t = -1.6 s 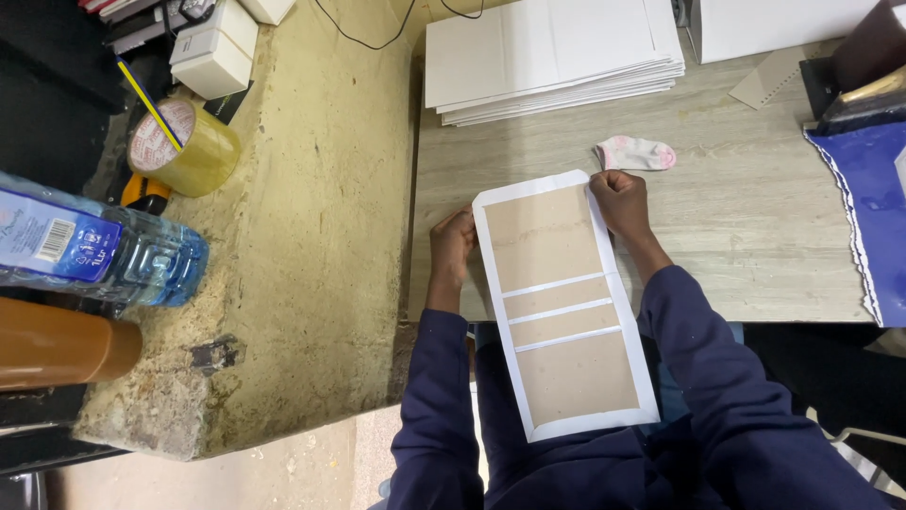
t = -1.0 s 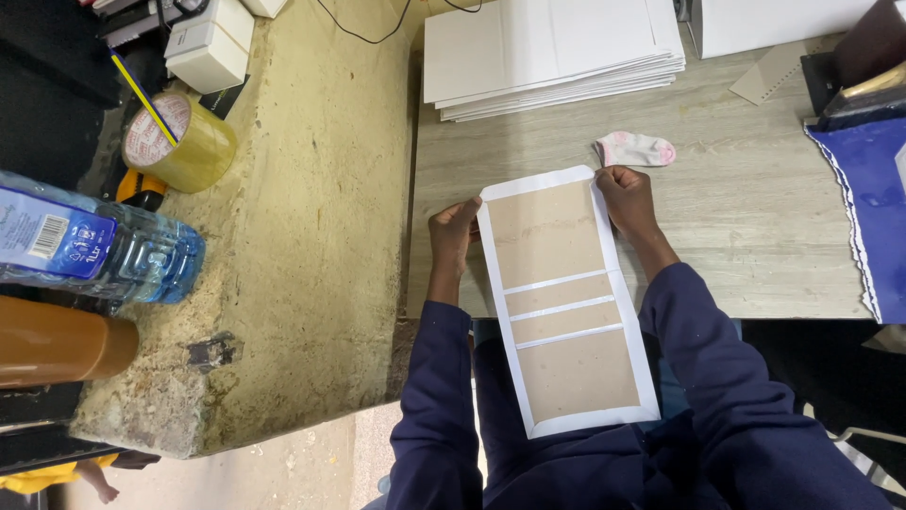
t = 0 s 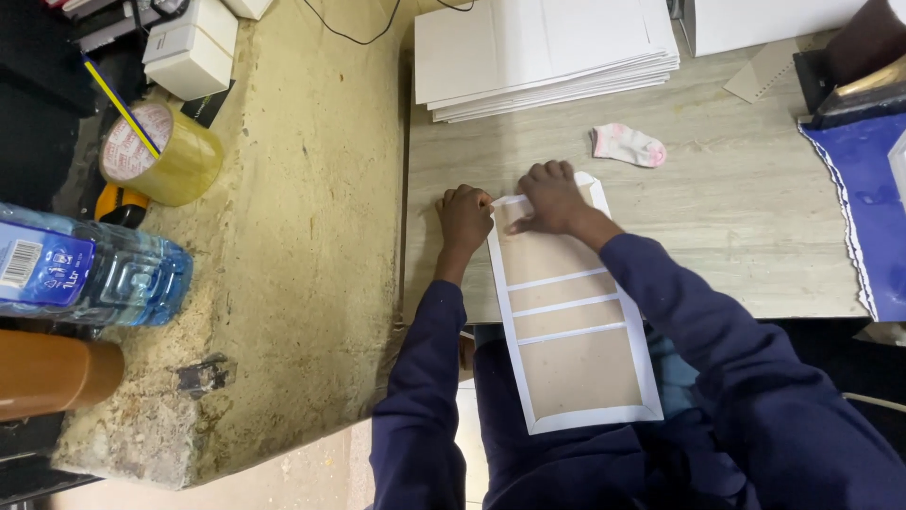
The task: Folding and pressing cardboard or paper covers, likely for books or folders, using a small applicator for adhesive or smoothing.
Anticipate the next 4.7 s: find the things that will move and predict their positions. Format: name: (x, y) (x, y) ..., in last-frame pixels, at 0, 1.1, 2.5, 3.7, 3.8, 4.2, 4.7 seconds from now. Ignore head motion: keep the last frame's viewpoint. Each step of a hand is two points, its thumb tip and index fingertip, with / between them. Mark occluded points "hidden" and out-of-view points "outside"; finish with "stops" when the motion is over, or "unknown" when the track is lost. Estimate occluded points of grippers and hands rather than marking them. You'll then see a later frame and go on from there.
white paper-wrapped cardboard cover: (569, 303) (567, 309) (567, 309) (565, 302) (564, 304) (564, 308) (562, 325)
small pink and white sock: (628, 144) (628, 144) (628, 144) (511, 195) (512, 199) (646, 165) (671, 169)
left hand: (489, 208)/(490, 204) (502, 231)/(507, 214) (537, 230)/(545, 218) (515, 222)/(516, 213) (512, 224)/(514, 216) (494, 271)/(495, 264) (514, 319)/(522, 312)
right hand: (517, 227)/(526, 193) (525, 223)/(540, 197) (540, 220)/(570, 207) (522, 201)/(525, 206) (527, 202)/(527, 204) (656, 172)/(656, 173) (679, 177)/(678, 184)

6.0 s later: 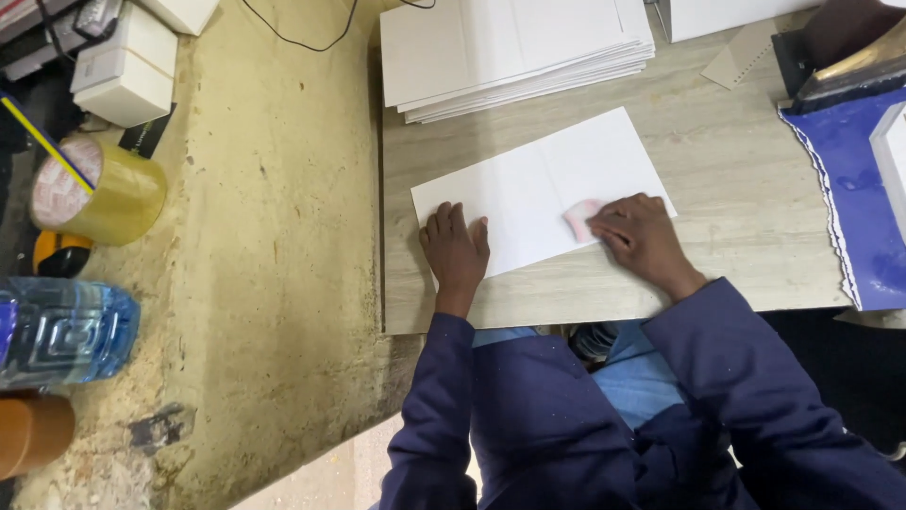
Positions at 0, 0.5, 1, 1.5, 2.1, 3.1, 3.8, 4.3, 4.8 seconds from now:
small pink and white sock: (585, 218) (545, 167) (609, 115) (565, 153) (605, 129) (566, 216) (553, 192) (523, 178) (530, 198)
right hand: (600, 232)/(597, 228) (558, 174)/(552, 178) (612, 121)/(623, 120) (579, 162)/(585, 157) (605, 138)/(614, 133) (580, 223)/(577, 225) (567, 217)/(557, 203) (534, 201)/(523, 191) (542, 222)/(534, 211)

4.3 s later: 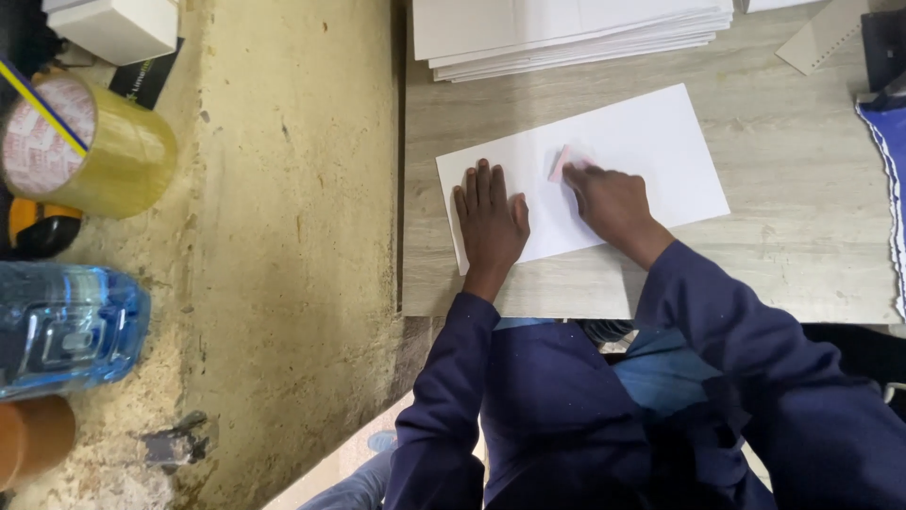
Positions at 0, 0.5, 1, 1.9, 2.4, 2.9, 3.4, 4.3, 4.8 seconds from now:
small pink and white sock: (569, 163) (574, 185) (687, 129) (530, 148) (521, 227) (673, 151) (548, 233) (565, 257) (555, 233)
left hand: (522, 199)/(498, 171) (523, 201)/(501, 174) (510, 206)/(504, 179) (498, 207)/(500, 182) stops
right hand: (578, 189)/(564, 176) (585, 213)/(576, 199) (689, 149)/(695, 148) (531, 162)/(528, 160) (534, 237)/(528, 231) (657, 174)/(670, 174) (551, 251)/(557, 250) (574, 283)/(562, 266) (563, 255)/(556, 238)

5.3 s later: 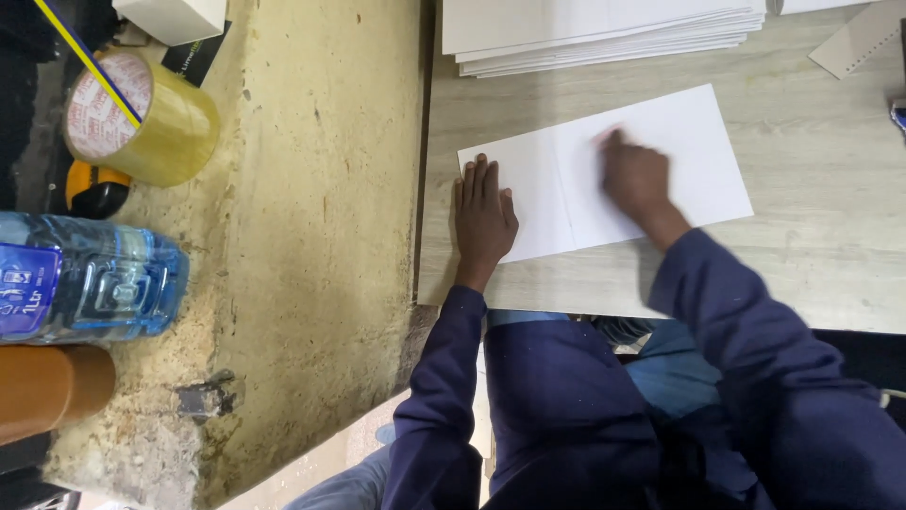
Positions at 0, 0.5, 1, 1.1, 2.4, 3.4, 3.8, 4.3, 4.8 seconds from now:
white paper-wrapped cardboard cover: (604, 177) (606, 179) (608, 180) (608, 180) (713, 131) outside outside outside outside
small pink and white sock: (609, 139) (689, 112) (502, 238) (491, 233) (472, 198) (495, 172) (497, 163) stops
stack of white covers: (602, 31) (602, 31) (602, 31) (602, 31) (602, 31) (602, 31) outside outside outside
left hand: (504, 190)/(494, 162) (508, 192)/(497, 165) (492, 194)/(503, 180) (477, 198)/(495, 189) (466, 209)/(468, 190) (498, 167)/(484, 138) (446, 59)/(425, 50) (450, 36)/(443, 18) (478, 63)/(454, 23)
right hand: (614, 147)/(622, 141) (695, 119)/(706, 114) (516, 238)/(510, 230) (495, 243)/(491, 237) (818, 173)/(807, 164) (636, 4)/(645, 65) outside outside outside

